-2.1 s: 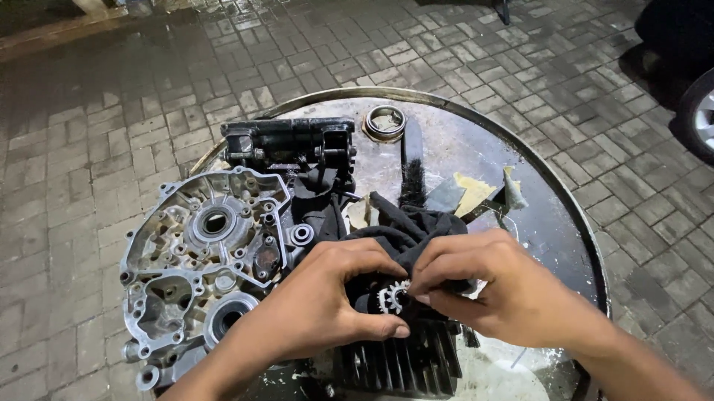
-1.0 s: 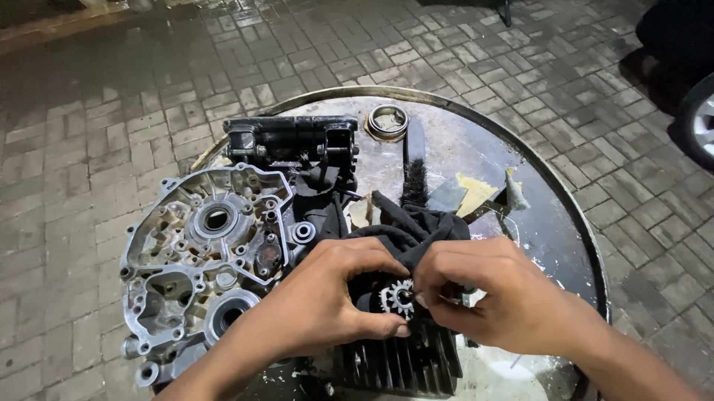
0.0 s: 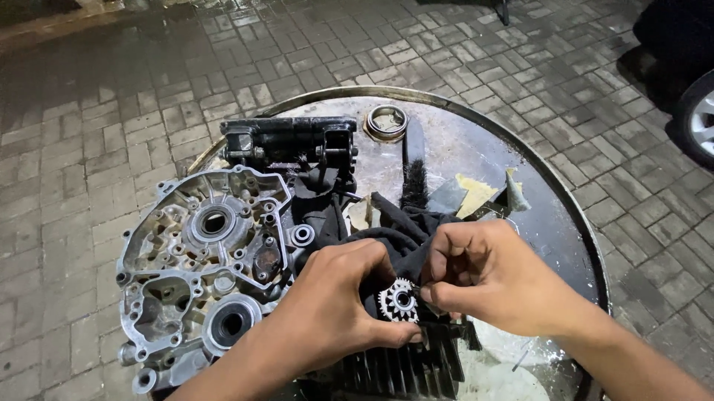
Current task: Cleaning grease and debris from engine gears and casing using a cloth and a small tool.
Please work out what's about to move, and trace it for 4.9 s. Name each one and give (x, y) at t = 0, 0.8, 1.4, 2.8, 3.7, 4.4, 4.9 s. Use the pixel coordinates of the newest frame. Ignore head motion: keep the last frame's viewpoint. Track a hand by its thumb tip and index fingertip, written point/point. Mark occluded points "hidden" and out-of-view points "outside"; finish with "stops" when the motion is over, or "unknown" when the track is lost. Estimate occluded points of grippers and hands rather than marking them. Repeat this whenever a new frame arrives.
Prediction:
small dark scrap of sandpaper: (419, 288) (414, 279) (415, 272) (417, 292) (422, 285) (418, 295) (422, 295)
right hand: (420, 294)/(443, 288) (422, 287)/(460, 283) (418, 278)/(434, 285) (421, 299)/(451, 292) (427, 290)/(472, 275) (417, 299)/(440, 289) (421, 276)/(426, 289)

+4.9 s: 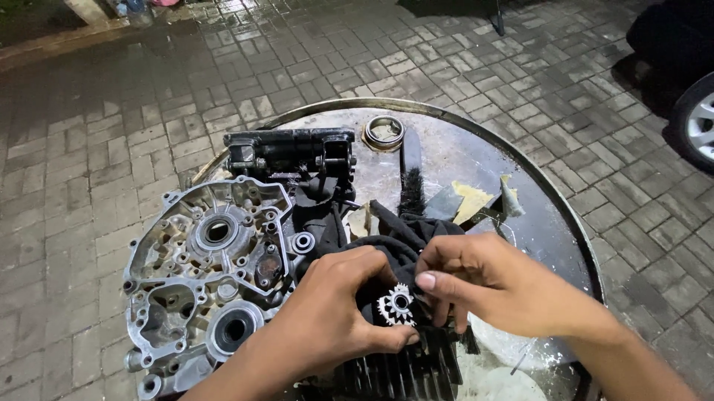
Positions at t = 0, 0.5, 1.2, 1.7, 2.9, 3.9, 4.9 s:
small dark scrap of sandpaper: (418, 299) (422, 299) (403, 297) (407, 299) (416, 296) hidden hidden
left hand: (410, 334)/(383, 295) (410, 336)/(386, 295) (401, 332)/(376, 300) (406, 332)/(380, 300) (405, 336)/(392, 291) (405, 339)/(398, 292) (401, 336)/(399, 292)
right hand: (417, 281)/(423, 293) (427, 310)/(424, 303) (422, 306)/(414, 306) (426, 306)/(417, 308) (419, 299)/(426, 304) (429, 302)/(418, 309) (421, 297)/(414, 301)

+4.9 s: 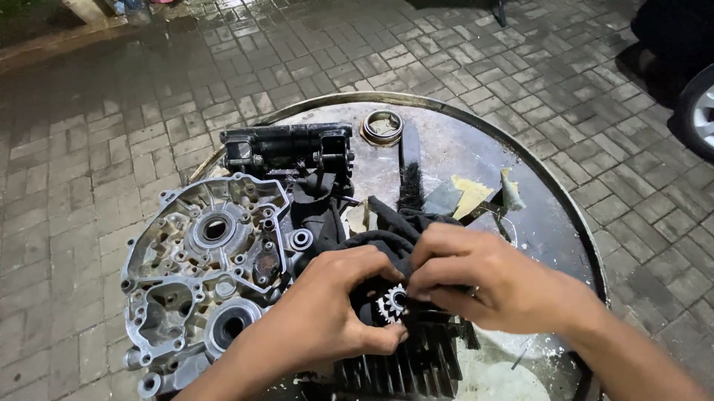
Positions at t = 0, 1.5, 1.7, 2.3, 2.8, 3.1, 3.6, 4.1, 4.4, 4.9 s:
small dark scrap of sandpaper: hidden hidden hidden (424, 269) (415, 297) (417, 295) (422, 291) (419, 279) (416, 270) (421, 287)
right hand: (418, 292)/(411, 297) (422, 307)/(418, 317) (422, 299)/(419, 303) (425, 278)/(425, 282) (414, 302)/(421, 307) (409, 302)/(426, 294) (411, 301)/(433, 291) (414, 286)/(429, 281) (414, 283)/(414, 270) (431, 282)/(421, 285)

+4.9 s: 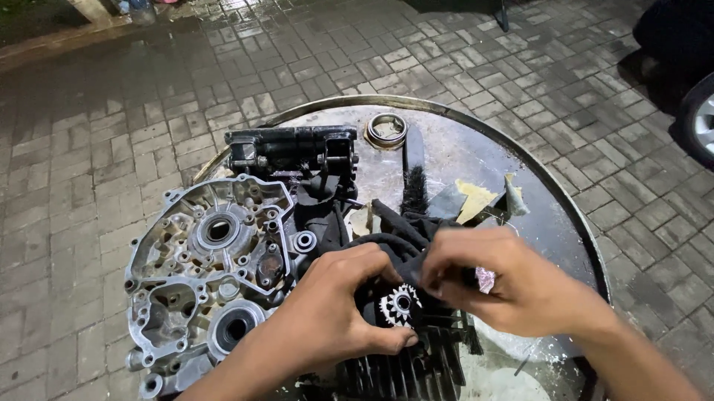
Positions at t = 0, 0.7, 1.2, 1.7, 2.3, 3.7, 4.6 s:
small dark scrap of sandpaper: (425, 291) (417, 280) (409, 291) (410, 292) (409, 295) (408, 298) (417, 293)
right hand: (435, 286)/(426, 289) (419, 291)/(405, 283) (414, 297)/(411, 301) (411, 299)/(420, 301) (410, 302)/(418, 304) (409, 307)/(419, 308) (420, 300)/(420, 306)

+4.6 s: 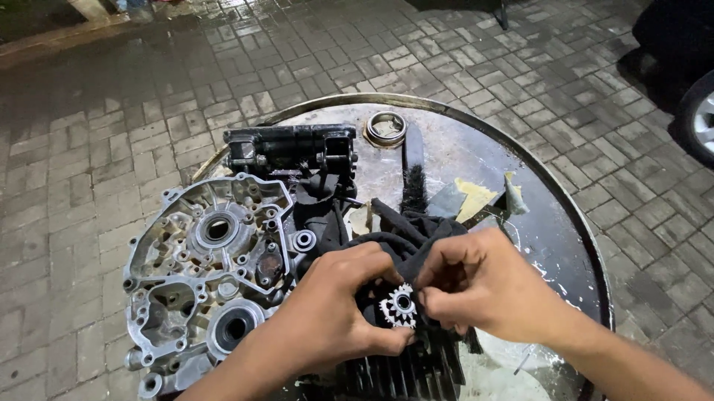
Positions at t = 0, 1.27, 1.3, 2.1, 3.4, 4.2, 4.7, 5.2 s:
small dark scrap of sandpaper: (417, 292) (413, 278) (413, 281) (413, 285) (417, 292) (436, 264) (417, 294) (418, 299)
left hand: (405, 335)/(393, 293) (406, 335)/(390, 294) (406, 335)/(390, 293) (399, 338)/(402, 290) (401, 338)/(390, 299) (404, 343)/(416, 291) (408, 334)/(405, 288) (406, 334)/(405, 290)
right hand: (420, 299)/(420, 305) (420, 291)/(410, 297) (421, 288)/(408, 293) (417, 294)/(410, 300) (418, 301)/(423, 308) (439, 263)/(433, 264) (422, 300)/(425, 308) (428, 300)/(429, 308)

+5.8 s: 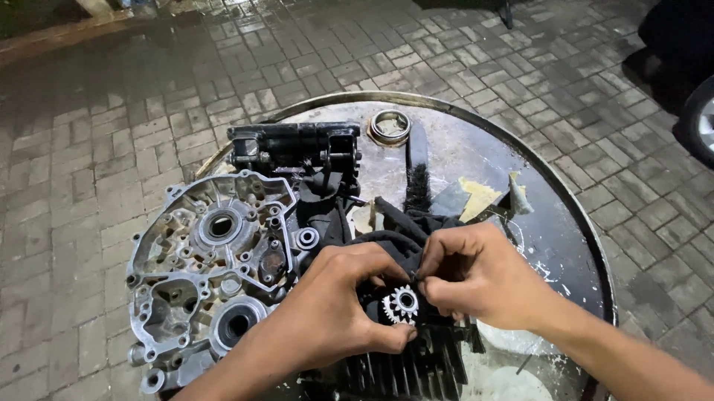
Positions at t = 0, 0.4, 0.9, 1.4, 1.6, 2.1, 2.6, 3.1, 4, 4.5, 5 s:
small dark scrap of sandpaper: (417, 280) (421, 290) (425, 282) (430, 284) (427, 290) (422, 292) hidden hidden (423, 293) (417, 297) hidden
left hand: (410, 334)/(406, 286) (408, 335)/(409, 288) (407, 337)/(409, 290) (399, 339)/(402, 291) (399, 339)/(402, 291) (406, 344)/(380, 306) (411, 353)/(397, 303) (404, 342)/(398, 292) (406, 349)/(392, 300) (405, 343)/(388, 298) (395, 337)/(378, 305)
right hand: (423, 286)/(429, 293) (429, 296)/(429, 307) (434, 285)/(438, 288) (431, 285)/(443, 286) (432, 292)/(439, 293) (433, 294)/(434, 295) (434, 292)/(438, 293) (433, 302)/(437, 300) (430, 297)/(430, 302) (422, 303)/(428, 308) (412, 311)/(403, 308)

